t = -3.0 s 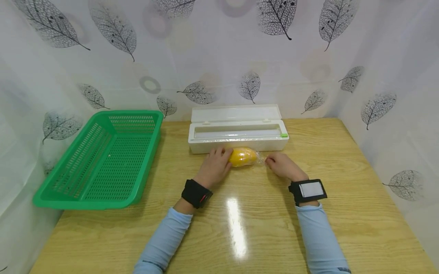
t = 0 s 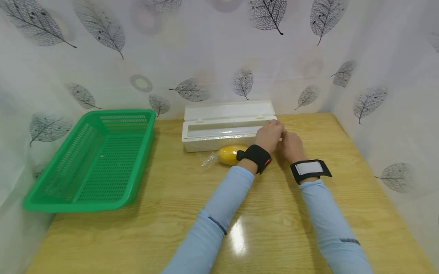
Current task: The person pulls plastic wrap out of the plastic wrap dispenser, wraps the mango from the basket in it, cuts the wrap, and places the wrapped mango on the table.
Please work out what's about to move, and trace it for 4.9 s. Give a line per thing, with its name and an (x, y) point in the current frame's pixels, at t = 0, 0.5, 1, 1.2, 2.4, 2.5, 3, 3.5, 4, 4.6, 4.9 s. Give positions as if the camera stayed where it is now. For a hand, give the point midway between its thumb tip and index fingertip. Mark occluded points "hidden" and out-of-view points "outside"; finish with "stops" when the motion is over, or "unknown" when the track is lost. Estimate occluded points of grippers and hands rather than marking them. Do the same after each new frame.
left hand: (280, 133) (279, 130) (279, 128) (278, 128) (271, 131) (271, 131) (270, 132) (268, 133) (267, 132) stops
right hand: (278, 137) (278, 137) (277, 136) (277, 136) (273, 129) stops

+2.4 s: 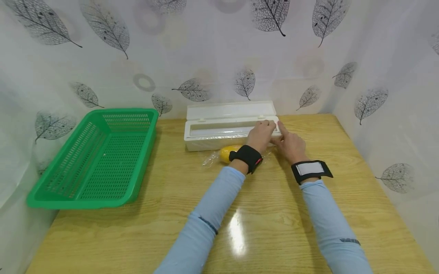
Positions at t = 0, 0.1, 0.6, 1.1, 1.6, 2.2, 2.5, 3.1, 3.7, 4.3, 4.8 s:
left hand: (273, 131) (272, 131) (271, 132) (270, 133) (268, 133) (267, 132) (266, 132) (264, 132) (263, 132) stops

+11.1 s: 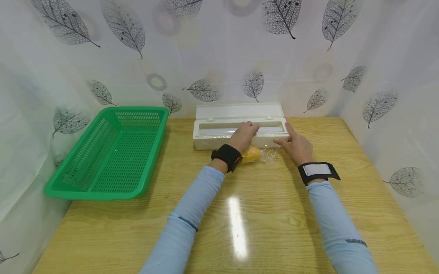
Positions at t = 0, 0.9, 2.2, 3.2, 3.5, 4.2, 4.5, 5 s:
left hand: (256, 134) (254, 134) (252, 135) (250, 135) stops

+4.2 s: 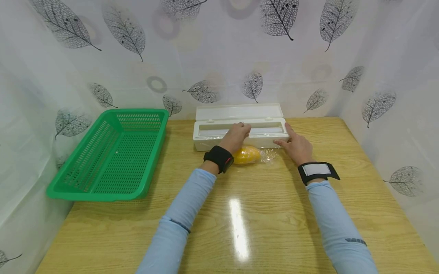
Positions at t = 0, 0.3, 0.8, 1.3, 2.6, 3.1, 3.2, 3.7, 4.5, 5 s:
left hand: (248, 135) (247, 135) (246, 135) (246, 135) (243, 135) (241, 135) (240, 135) (237, 135) (235, 135) (232, 135)

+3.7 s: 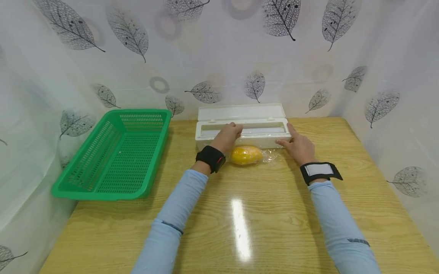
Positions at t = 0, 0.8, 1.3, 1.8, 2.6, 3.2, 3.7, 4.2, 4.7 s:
left hand: (239, 135) (237, 136) (234, 135) (232, 135) (229, 135) (227, 135) (225, 135) stops

